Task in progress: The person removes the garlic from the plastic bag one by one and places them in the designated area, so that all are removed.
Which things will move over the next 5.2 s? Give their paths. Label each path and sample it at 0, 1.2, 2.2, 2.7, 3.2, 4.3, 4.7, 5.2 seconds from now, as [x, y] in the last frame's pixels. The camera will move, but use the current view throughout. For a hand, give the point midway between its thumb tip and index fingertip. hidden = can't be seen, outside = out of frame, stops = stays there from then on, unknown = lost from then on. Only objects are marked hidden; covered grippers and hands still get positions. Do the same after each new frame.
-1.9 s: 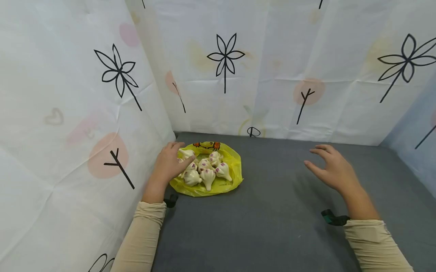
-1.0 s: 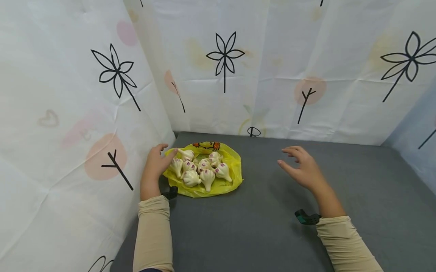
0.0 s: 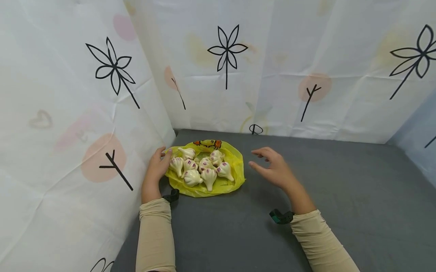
white garlic bulb with purple streaks: [225, 170] [225, 170] [225, 170] [225, 170] [224, 170] [226, 165] [238, 156] [254, 156]
right hand: [250, 159] [224, 163] [225, 165] [224, 168] [222, 170] [228, 165] [238, 157] [254, 157]

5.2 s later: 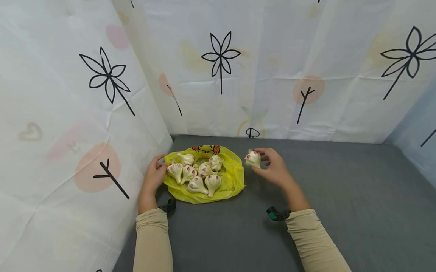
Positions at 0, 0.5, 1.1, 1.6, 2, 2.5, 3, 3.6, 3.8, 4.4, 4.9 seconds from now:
white garlic bulb with purple streaks: [253, 159] [287, 156] [307, 158] [319, 161] [326, 165] [325, 167] [319, 164] stops
right hand: [253, 160] [288, 157] [309, 158] [322, 159] [330, 164] [329, 164] [328, 162] [326, 161] [326, 160] [317, 154] [303, 152]

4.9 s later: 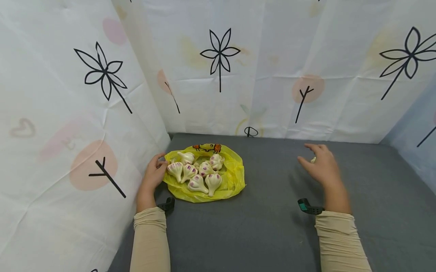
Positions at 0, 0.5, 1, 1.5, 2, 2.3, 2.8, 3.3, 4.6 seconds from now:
right hand: [302, 151] [285, 151] [271, 152] [255, 158] [231, 171] [220, 179] [211, 187] stops

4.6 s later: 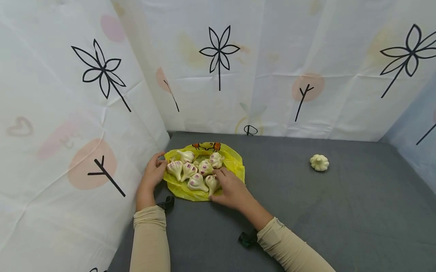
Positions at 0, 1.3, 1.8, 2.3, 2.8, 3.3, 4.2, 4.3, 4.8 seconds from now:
white garlic bulb with purple streaks: [213, 183] [221, 172] [243, 157] [272, 149] [287, 153] [288, 157] [291, 159] [292, 159] [288, 157]
right hand: [209, 186] [220, 174] [244, 159] [273, 149] [288, 152] [289, 156] [294, 156] [295, 156] [291, 155]

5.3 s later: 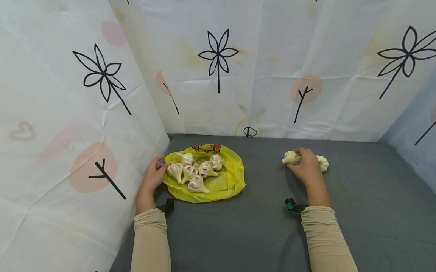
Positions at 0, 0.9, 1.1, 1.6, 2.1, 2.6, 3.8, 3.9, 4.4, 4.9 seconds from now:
right hand: [292, 159] [291, 157] [291, 157] [283, 154] [258, 156] [228, 169] [196, 186] [195, 186] [194, 189] [192, 188]

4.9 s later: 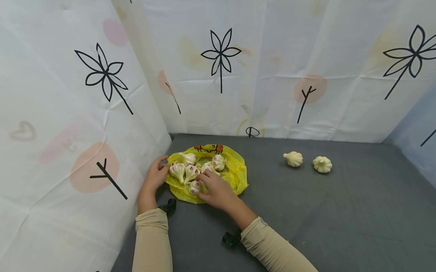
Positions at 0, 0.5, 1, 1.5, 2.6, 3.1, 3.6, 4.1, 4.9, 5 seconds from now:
white garlic bulb with purple streaks: [196, 187] [196, 186] [197, 182] [208, 170] [253, 150] [260, 154] [264, 160] stops
right hand: [194, 189] [195, 188] [196, 182] [207, 171] [253, 150] [258, 153] [261, 159] [260, 158] [264, 156] [264, 157]

